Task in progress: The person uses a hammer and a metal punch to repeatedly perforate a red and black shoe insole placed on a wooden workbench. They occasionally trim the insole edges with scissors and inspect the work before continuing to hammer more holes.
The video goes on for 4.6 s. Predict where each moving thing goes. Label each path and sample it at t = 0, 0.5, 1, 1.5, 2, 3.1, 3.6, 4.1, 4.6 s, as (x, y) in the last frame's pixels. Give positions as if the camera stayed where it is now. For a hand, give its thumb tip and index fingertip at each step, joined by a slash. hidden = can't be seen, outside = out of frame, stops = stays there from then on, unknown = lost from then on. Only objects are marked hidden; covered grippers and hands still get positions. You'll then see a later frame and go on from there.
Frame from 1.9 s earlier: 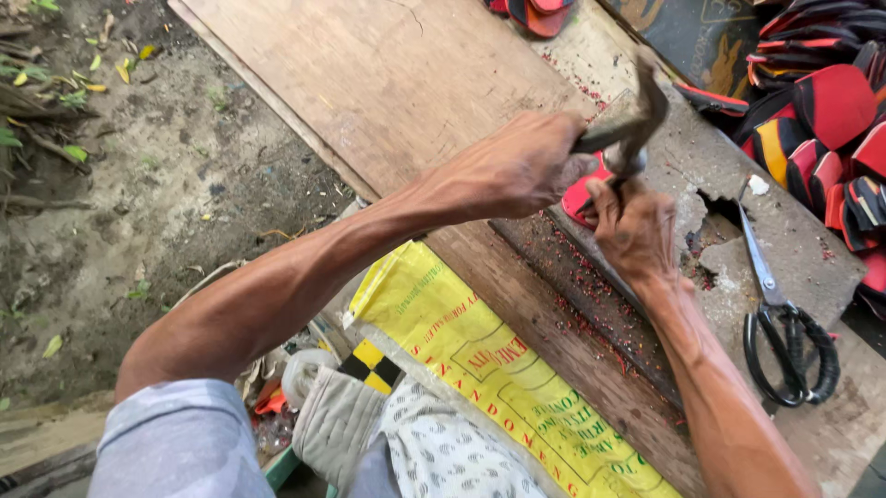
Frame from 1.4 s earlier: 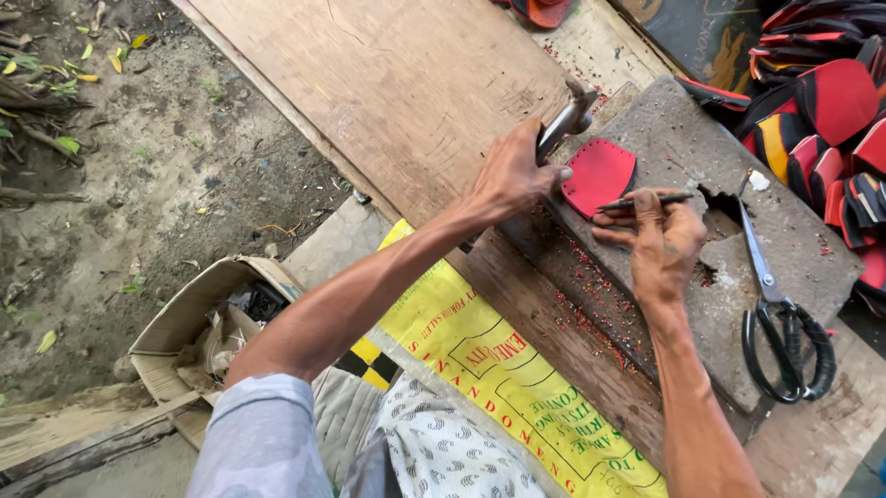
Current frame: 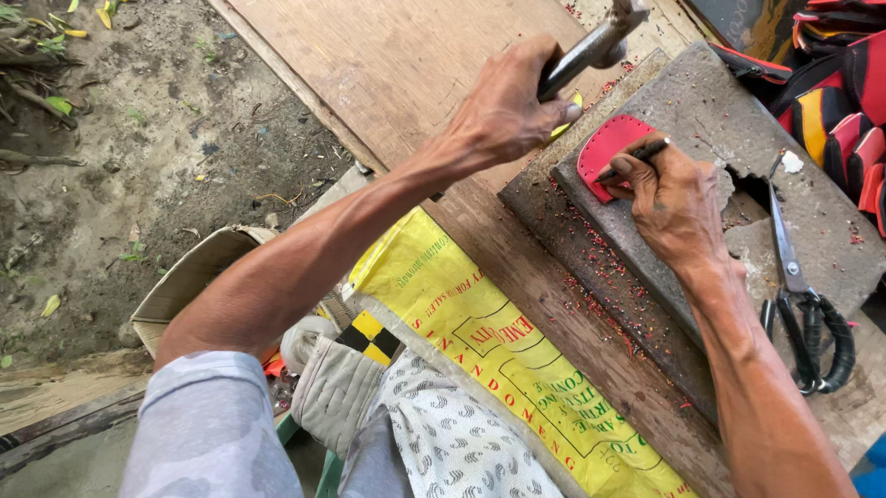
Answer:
metal hammer: (577, 61) (611, 63) (712, 67) (675, 99) (654, 99) (673, 116) (637, 112) (580, 141) (582, 141)
left hand: (577, 107)/(551, 87) (624, 98)/(582, 88) (707, 98)/(702, 81) (638, 119)/(614, 110) (634, 131)/(588, 116) (662, 138)/(624, 125) (606, 138)/(584, 135) (559, 168)/(532, 161) (558, 167)/(536, 161)
right hand: (622, 157)/(621, 165) (623, 154)/(620, 162) (617, 155)/(618, 167) (616, 158)/(622, 166) (623, 156)/(624, 159) (620, 169)/(621, 167) (618, 167)/(628, 166) (638, 156)/(638, 167) (646, 166)/(630, 179)

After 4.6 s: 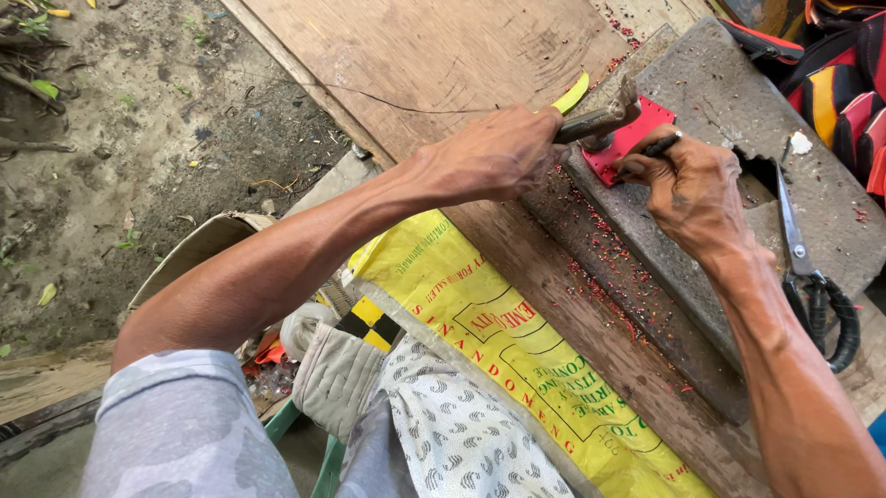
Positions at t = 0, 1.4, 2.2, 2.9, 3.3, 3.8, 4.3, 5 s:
metal hammer: (581, 126) (567, 94) (480, 120) stops
thin metal punch: (651, 151) (668, 139) (765, 84) (861, 29) outside (760, 147) (763, 157) (765, 163)
red insole piece: (623, 141) (623, 141) (732, 91) outside outside stops
red and black insole piece: (761, 41) (761, 41) (761, 41) (761, 41) (779, 68) (666, 162) (658, 192) (667, 172)
left hand: (557, 154)/(534, 147) (550, 120)/(532, 110) (737, 93)/(721, 83) outside (694, 85)/(715, 12) (707, 151)/(692, 138) (682, 122)/(684, 121) (662, 161)/(659, 115)
right hand: (648, 151)/(631, 165) (667, 144)/(659, 155) (758, 143)/(761, 118) (844, 46)/(859, 17) (854, 40)/(859, 41) (732, 156)/(732, 150) (734, 147)/(718, 159) (742, 149)/(727, 174)

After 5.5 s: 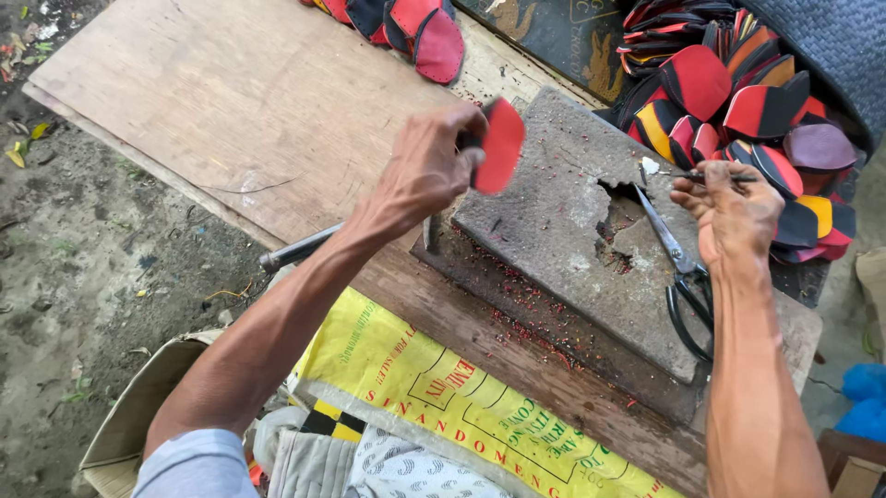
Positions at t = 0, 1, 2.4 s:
thin metal punch: (713, 176) (721, 172) (549, 210)
red and black insole piece: (496, 145) (492, 89) (531, 202)
left hand: (475, 153)/(474, 140) (477, 122)/(490, 110) (497, 208)/(513, 193)
right hand: (720, 161)/(711, 167) (736, 149)/(719, 169) (542, 204)/(546, 204)

